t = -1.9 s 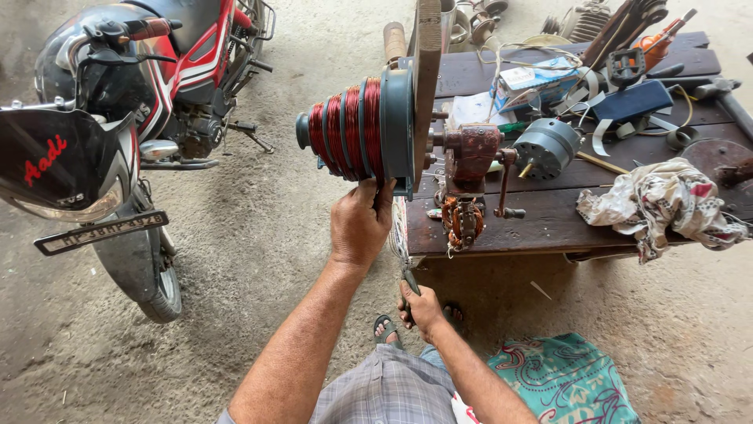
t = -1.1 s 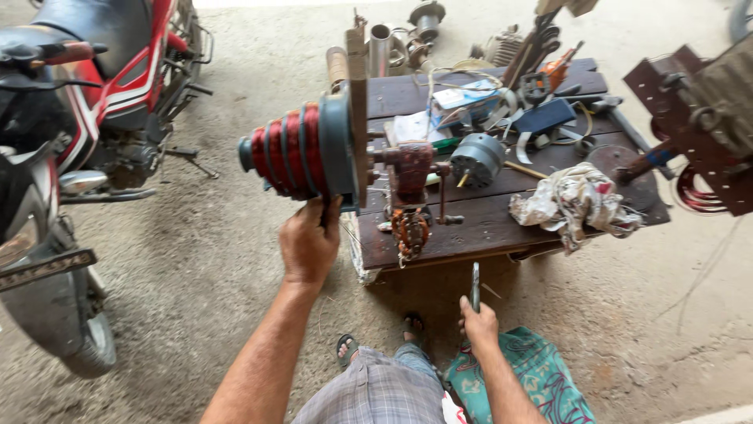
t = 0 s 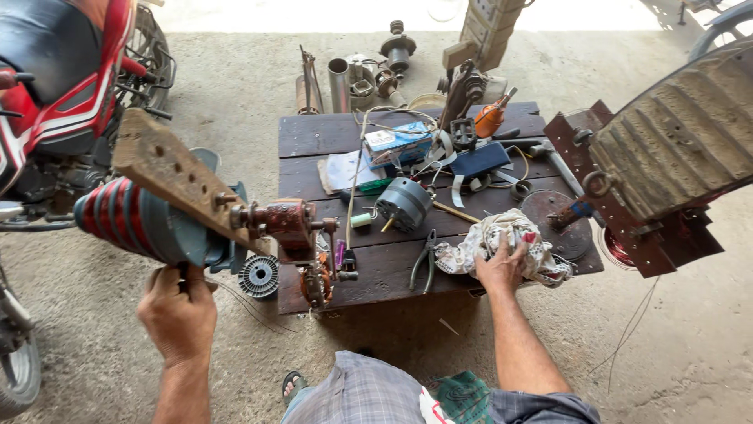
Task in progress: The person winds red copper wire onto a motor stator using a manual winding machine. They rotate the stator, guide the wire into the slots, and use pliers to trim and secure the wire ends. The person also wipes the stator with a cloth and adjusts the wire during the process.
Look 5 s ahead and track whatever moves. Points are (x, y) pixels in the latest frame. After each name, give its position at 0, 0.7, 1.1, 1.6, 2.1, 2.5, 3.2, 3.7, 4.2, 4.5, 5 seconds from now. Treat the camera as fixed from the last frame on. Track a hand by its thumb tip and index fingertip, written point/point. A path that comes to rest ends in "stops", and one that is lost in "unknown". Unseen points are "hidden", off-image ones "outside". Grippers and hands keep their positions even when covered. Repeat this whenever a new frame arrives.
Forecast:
large ribbed motor stator on a swivel mount: (680, 141) (680, 141) (742, 125) (740, 139) (735, 140) (732, 137) (556, 195) stops
stained white cloth: (506, 247) (482, 246) (492, 243) stops
left hand: (197, 262)/(191, 274) (204, 253)/(200, 266) (241, 238)/(238, 249) (254, 237)/(252, 248) (238, 239)/(239, 250) (224, 258)/(226, 269) (219, 252)/(218, 257) (218, 251)/(210, 252) (216, 253)/(211, 249) (204, 261)/(198, 251) (189, 267)/(181, 254)
right hand: (466, 252)/(499, 226) (492, 253)/(503, 249) (659, 244)/(696, 243) (638, 238)/(644, 240) (585, 222)/(615, 219) (568, 228)/(608, 206) (586, 239)/(590, 230) (588, 238)/(589, 239) (316, 301)/(316, 298) (222, 259)/(227, 255) (205, 256)/(203, 250)

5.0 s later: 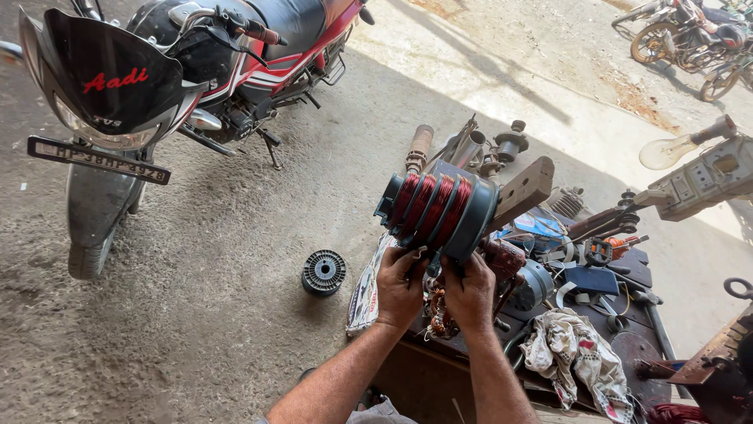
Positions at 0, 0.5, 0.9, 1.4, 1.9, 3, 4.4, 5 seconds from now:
left hand: (423, 260)/(423, 247) (409, 255)/(423, 251) (425, 261)/(423, 248) (424, 257)/(421, 251) (414, 252)/(413, 253) (409, 297)/(420, 249) (415, 279)/(415, 248) (418, 262)/(424, 250)
right hand: (445, 259)/(445, 253) (440, 258)/(438, 251) (432, 268)/(434, 271) (414, 275)/(421, 265) (416, 250)/(428, 245) (425, 262)/(428, 253) (429, 264)/(429, 250) (438, 267)/(446, 259)

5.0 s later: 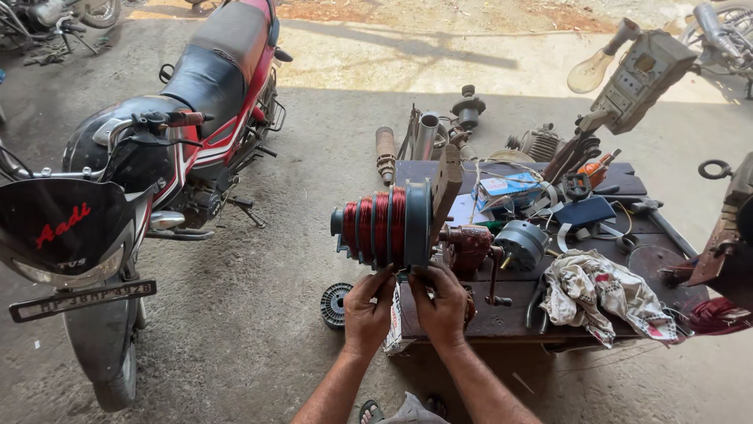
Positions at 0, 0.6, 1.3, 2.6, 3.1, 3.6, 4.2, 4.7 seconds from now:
left hand: (392, 281)/(393, 267) (391, 281)/(393, 269) (387, 285)/(391, 263) (389, 328)/(385, 309) (394, 309)/(388, 267) (393, 308)/(386, 263) (398, 299)/(401, 288) (379, 358)/(387, 357)
right hand: (412, 277)/(417, 266) (402, 292)/(398, 268) (396, 274)/(395, 265) (393, 281)/(396, 270) (395, 277)/(406, 261) (392, 275)/(391, 260) (402, 294)/(402, 269) (407, 296)/(402, 272)

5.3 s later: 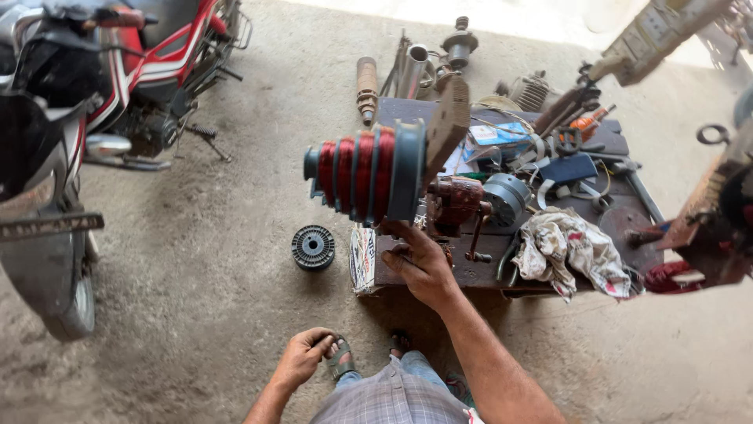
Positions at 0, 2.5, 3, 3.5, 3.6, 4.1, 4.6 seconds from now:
length of thin copper wire: hidden (345, 290) (337, 294) (311, 307) (313, 306) (258, 265) (307, 291)
left hand: (337, 331)/(344, 333) (341, 279)/(352, 285) (345, 284)/(346, 282) (307, 310)/(315, 305) (312, 300)/(321, 300) (246, 266)/(252, 260) (305, 326)/(299, 327)

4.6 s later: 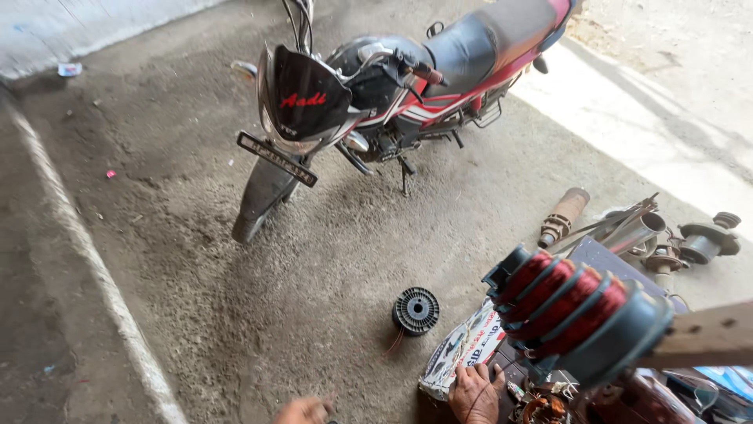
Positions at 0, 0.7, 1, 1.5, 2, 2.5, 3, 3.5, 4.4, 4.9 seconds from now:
length of thin copper wire: (394, 346) outside outside outside outside outside outside outside outside outside
left hand: (371, 374)/(365, 370) outside outside outside/(426, 394) outside outside outside outside outside outside
right hand: (453, 373)/(455, 363) outside outside outside outside outside outside outside outside outside

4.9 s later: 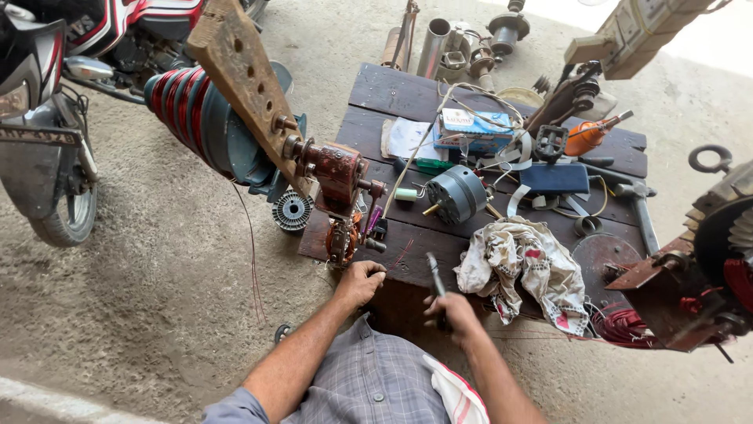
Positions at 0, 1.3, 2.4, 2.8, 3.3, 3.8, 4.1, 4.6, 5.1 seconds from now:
pliers with dark green handles: (439, 289) (403, 280) (401, 269) (418, 254) (430, 252) (416, 311) (404, 295) (402, 289) (404, 285)
length of thin copper wire: (398, 259) (397, 256) (387, 275) (375, 282) (391, 283) (382, 273) (396, 275) (395, 268) (392, 267)
left hand: (389, 269)/(391, 267) (391, 263)/(392, 259) (387, 284)/(392, 276) (372, 287)/(376, 282) (386, 285)/(386, 281) (382, 272)/(379, 271) (391, 277)/(390, 275) (390, 271)/(388, 268) (387, 277)/(384, 272)
right hand: (428, 294)/(421, 293) (392, 286)/(405, 298) (378, 272)/(379, 278) (394, 261)/(401, 264) (410, 257)/(414, 261) (401, 319)/(398, 313) (391, 308)/(394, 308) (390, 298)/(403, 313) (392, 292)/(398, 310)

